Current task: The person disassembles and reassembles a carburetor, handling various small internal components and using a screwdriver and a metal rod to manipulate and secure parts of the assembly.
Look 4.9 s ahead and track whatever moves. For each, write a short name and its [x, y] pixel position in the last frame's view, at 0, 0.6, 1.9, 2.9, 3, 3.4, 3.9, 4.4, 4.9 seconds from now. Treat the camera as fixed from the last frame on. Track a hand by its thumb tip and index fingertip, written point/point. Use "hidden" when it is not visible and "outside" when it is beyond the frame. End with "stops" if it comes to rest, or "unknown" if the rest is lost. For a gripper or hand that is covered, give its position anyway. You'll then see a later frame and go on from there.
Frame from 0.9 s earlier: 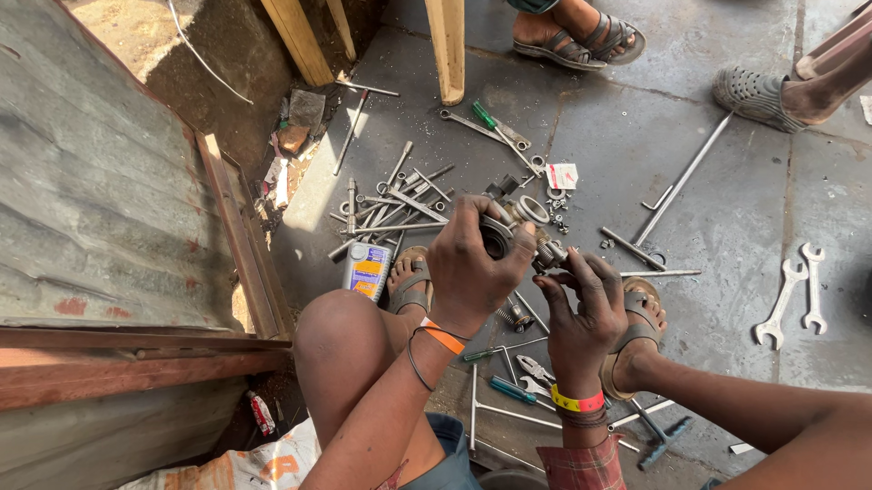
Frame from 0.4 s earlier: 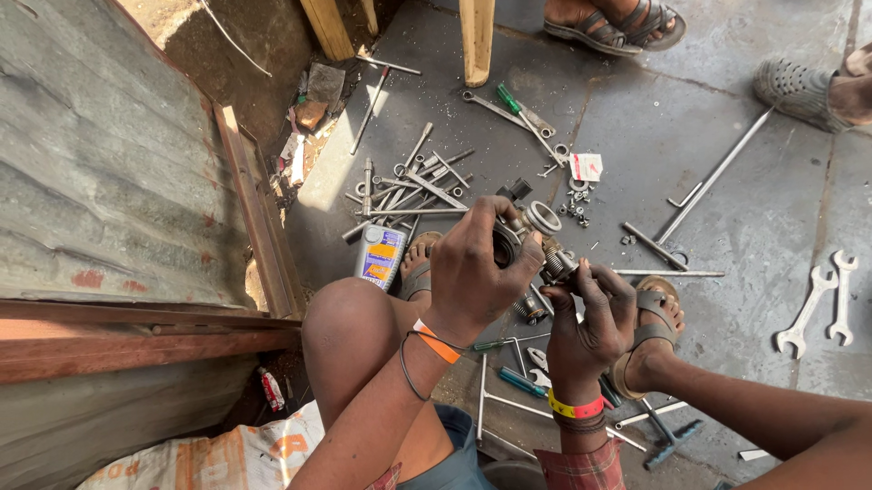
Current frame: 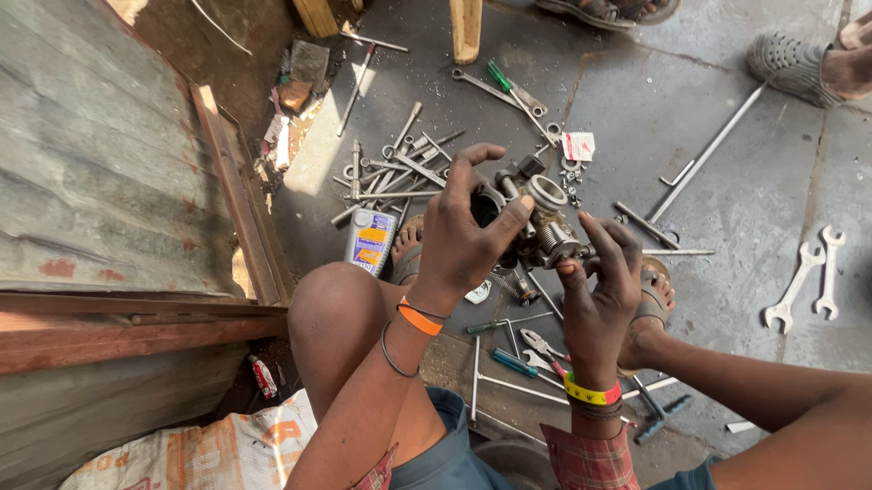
metal carburetor body: [531, 222] [582, 264] [514, 216] [408, 232] [403, 225] [409, 205] [445, 224] [453, 231] [473, 231]
small brass carburetor part: hidden hidden hidden hidden hidden [537, 232] [488, 231] [491, 232] hidden
left hand: [528, 202]/[497, 152] [590, 317]/[576, 201] [522, 230]/[492, 172] [380, 220]/[349, 211] [393, 214]/[348, 197] [429, 207]/[391, 177] [485, 248]/[421, 192] [501, 256]/[435, 195] [482, 237]/[458, 198]
right hand: [570, 258]/[593, 220] [610, 300]/[610, 236] [613, 253]/[594, 230] [473, 289]/[477, 288] [482, 278]/[486, 279] [550, 226]/[544, 230] [494, 234]/[493, 223] [501, 243]/[500, 225] [503, 253]/[512, 231]

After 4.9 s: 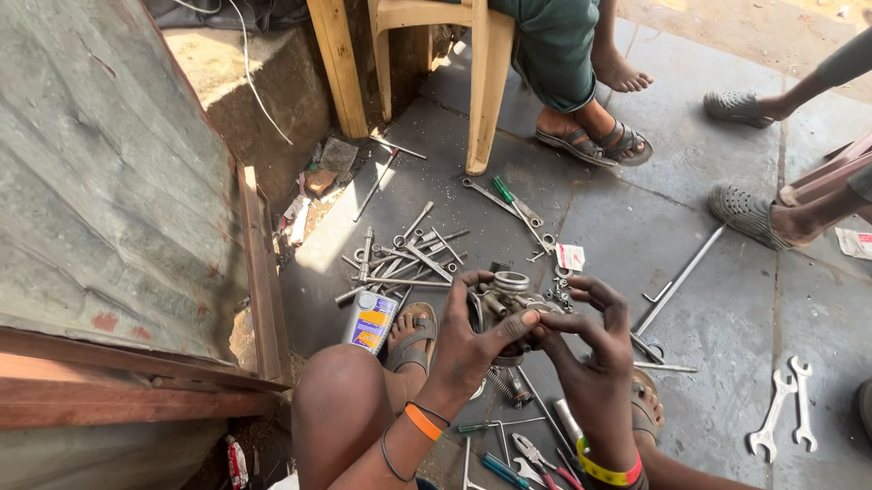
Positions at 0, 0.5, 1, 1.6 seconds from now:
metal carburetor body: [510, 310] [520, 327] [527, 347] [525, 347]
left hand: [524, 314]/[491, 282] [538, 333]/[506, 298] [543, 355]/[512, 315] [536, 351]/[511, 309]
right hand: [535, 330]/[545, 311] [549, 340]/[545, 313] [550, 368]/[556, 316] [544, 362]/[555, 310]

